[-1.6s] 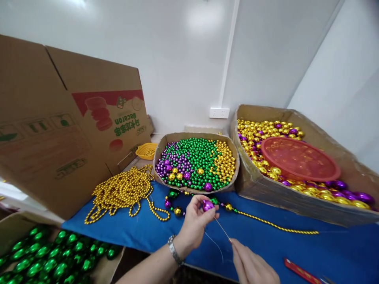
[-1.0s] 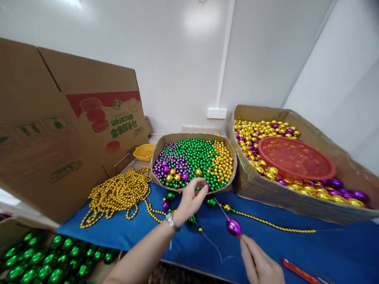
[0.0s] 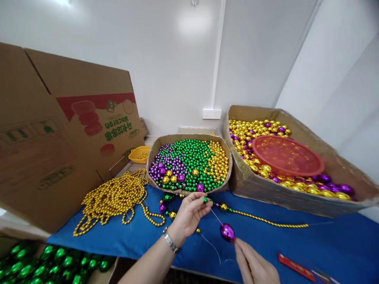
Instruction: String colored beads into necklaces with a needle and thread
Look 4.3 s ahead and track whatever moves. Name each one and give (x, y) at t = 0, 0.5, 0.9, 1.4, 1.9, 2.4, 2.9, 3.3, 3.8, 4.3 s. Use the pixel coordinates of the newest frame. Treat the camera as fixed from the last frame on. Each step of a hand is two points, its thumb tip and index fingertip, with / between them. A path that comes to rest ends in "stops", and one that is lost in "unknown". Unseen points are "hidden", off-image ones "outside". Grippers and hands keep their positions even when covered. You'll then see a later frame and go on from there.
long metal needle: (219, 220) (219, 220) (220, 220) (221, 213) (217, 215) (220, 218) (222, 220) (222, 219) (233, 209) (232, 212)
medium purple bead: (227, 232) (227, 232) (228, 231) (232, 227) (226, 228) (226, 226) (229, 230) (227, 228) (243, 229) (242, 230)
small green bead: (205, 200) (209, 200) (211, 201) (223, 214) (218, 215) (218, 214) (220, 218) (220, 215) (237, 216) (236, 217)
medium gold bead: (195, 173) (195, 173) (195, 173) (199, 181) (204, 191) (211, 202) (211, 203) (214, 204) (232, 206) (230, 207)
left hand: (205, 197)/(205, 194) (207, 198)/(206, 196) (210, 201)/(207, 199) (202, 175)/(203, 169) (202, 187)/(203, 186) (211, 200)/(208, 195) (213, 204)/(209, 197) (220, 207)/(215, 198) (206, 172)/(208, 172) (205, 176)/(209, 172)
right hand: (240, 253)/(233, 240) (240, 252)/(232, 238) (240, 251)/(232, 237) (245, 247)/(237, 235) (238, 248)/(231, 235) (236, 245)/(231, 234) (238, 244)/(234, 236) (236, 237)/(233, 230) (249, 233)/(248, 224) (249, 234)/(247, 225)

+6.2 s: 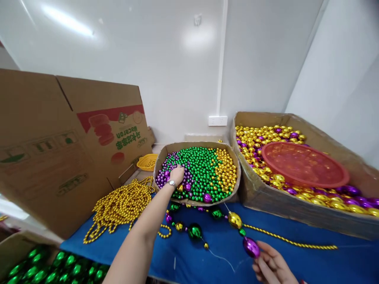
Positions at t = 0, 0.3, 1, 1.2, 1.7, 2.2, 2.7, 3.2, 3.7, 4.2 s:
long metal needle: hidden hidden (230, 227) (230, 226) (239, 238) (251, 203) (279, 212) (307, 222) (338, 232) (291, 222)
medium purple bead: hidden hidden (246, 250) (246, 251) (247, 256) (198, 248) stops
small green bead: hidden hidden (236, 235) (236, 236) (242, 244) (239, 242) (221, 242) (206, 242) (206, 249) (206, 249)
medium gold bead: hidden hidden (228, 223) (228, 223) (237, 234) (247, 250) (229, 247) (214, 245) stops
small purple bead: hidden hidden (216, 203) (217, 207) (232, 224) (229, 232) (226, 240) (222, 248) stops
left hand: (187, 172)/(185, 168) (193, 173)/(193, 172) (215, 203)/(215, 199) (218, 206)/(217, 202) (234, 223)/(233, 221) (250, 208)/(253, 210) (244, 265)/(243, 258) (197, 247)/(198, 231) unknown

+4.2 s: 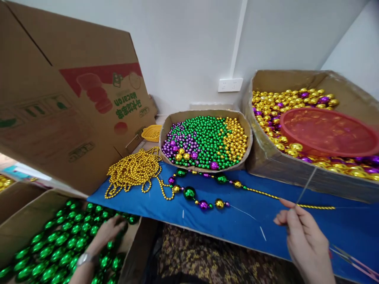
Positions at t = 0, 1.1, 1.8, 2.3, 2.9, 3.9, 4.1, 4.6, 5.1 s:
long metal needle: (306, 187) (217, 210) (227, 195) (238, 191) (240, 190) (246, 196) (247, 202) (249, 194) (242, 189)
large green bead: hidden (195, 186) (241, 207) (261, 206) (268, 205) (263, 200) (258, 206) (270, 226) (270, 226)
small gold bead: hidden hidden hidden hidden hidden (240, 182) (243, 195) (244, 204) (246, 214)
left hand: (129, 222)/(128, 221) (198, 187)/(196, 177) (215, 184)/(214, 169) (218, 157)/(220, 155) (224, 158)/(226, 157) (243, 185)/(242, 178) (245, 191)/(244, 193) (247, 179)/(249, 181) (222, 161)/(222, 158)
right hand: (283, 210)/(276, 201) (236, 233)/(225, 224) (244, 226)/(237, 217) (257, 225)/(246, 215) (259, 224)/(248, 215) (260, 217)/(254, 210) (259, 217)/(254, 211) (255, 206)/(248, 199) (255, 211)/(247, 204)

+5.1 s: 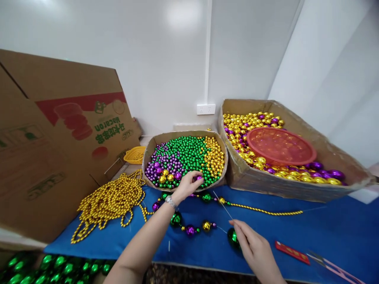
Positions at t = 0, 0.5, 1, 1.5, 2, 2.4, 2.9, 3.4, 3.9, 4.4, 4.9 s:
long metal needle: (223, 207) (220, 212) (220, 213) (222, 214) (224, 205) (221, 205) (219, 207) (220, 205) (218, 205) (216, 208) (216, 208)
small gold bead: (229, 233) (232, 245) hidden hidden hidden hidden hidden hidden hidden hidden hidden
medium purple bead: (200, 179) (203, 188) (204, 190) (214, 203) (231, 215) (229, 216) (226, 216) (228, 216) (226, 216) (223, 219) (224, 218)
small green bead: hidden hidden hidden hidden hidden (205, 182) (206, 188) (220, 205) (218, 205) (215, 208) (215, 207)
medium gold bead: (171, 177) (171, 177) (171, 177) (171, 177) (171, 177) (171, 177) (171, 177) (171, 177) (179, 181) (188, 184) (201, 192)
left hand: (204, 180)/(204, 177) (200, 182)/(204, 183) (200, 183)/(205, 187) (213, 199)/(215, 196) (203, 182)/(204, 181) (203, 179)/(206, 178) (205, 186)/(206, 187) (201, 186)/(201, 181) (178, 177)/(179, 174) (191, 186)/(192, 181) (198, 192)/(201, 185)

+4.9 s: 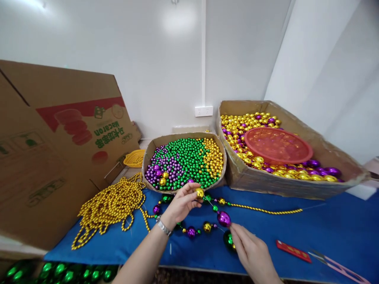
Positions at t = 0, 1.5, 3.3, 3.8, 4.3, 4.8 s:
long metal needle: (216, 209) (216, 211) hidden hidden hidden (225, 210)
medium purple bead: (224, 219) (223, 218) hidden hidden hidden (237, 223)
small green bead: (215, 208) (215, 209) hidden hidden hidden (228, 213)
medium gold bead: (200, 193) (208, 202) hidden hidden hidden (218, 205)
left hand: (198, 194)/(200, 186) (209, 200)/(208, 195) (200, 186)/(204, 183) unknown

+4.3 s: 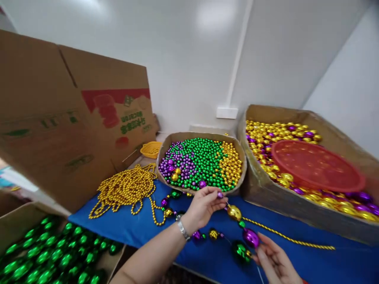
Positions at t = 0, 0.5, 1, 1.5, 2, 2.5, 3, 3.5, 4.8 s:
long metal needle: hidden (238, 221) (262, 229) (263, 219) (278, 206) (327, 222) outside outside (337, 230)
multicolored bead necklace strand: (165, 203) (165, 203) (165, 203) (165, 201) (167, 201) (165, 202) (165, 198) (165, 195) (163, 199)
small gold bead: hidden hidden hidden hidden hidden hidden (219, 232) (213, 224) (217, 230)
medium purple bead: hidden (251, 240) (269, 239) (255, 243) (259, 246) (255, 250) (228, 236) (220, 226) (226, 234)
small green bead: hidden (241, 226) hidden hidden hidden (264, 250) (240, 240) (229, 232) (235, 239)
medium gold bead: hidden (235, 215) (262, 225) (251, 233) (264, 256) (272, 250) (250, 244) (237, 236) (244, 244)
small purple bead: (220, 195) (221, 197) hidden hidden hidden (282, 250) (263, 248) (247, 241) (255, 251)
left hand: (219, 191)/(219, 190) (220, 193)/(222, 192) (259, 216)/(257, 213) (265, 220)/(262, 221) (284, 208)/(280, 209) (244, 255)/(243, 246) (205, 233)/(214, 226) (201, 236)/(210, 219) (103, 269)/(97, 267)

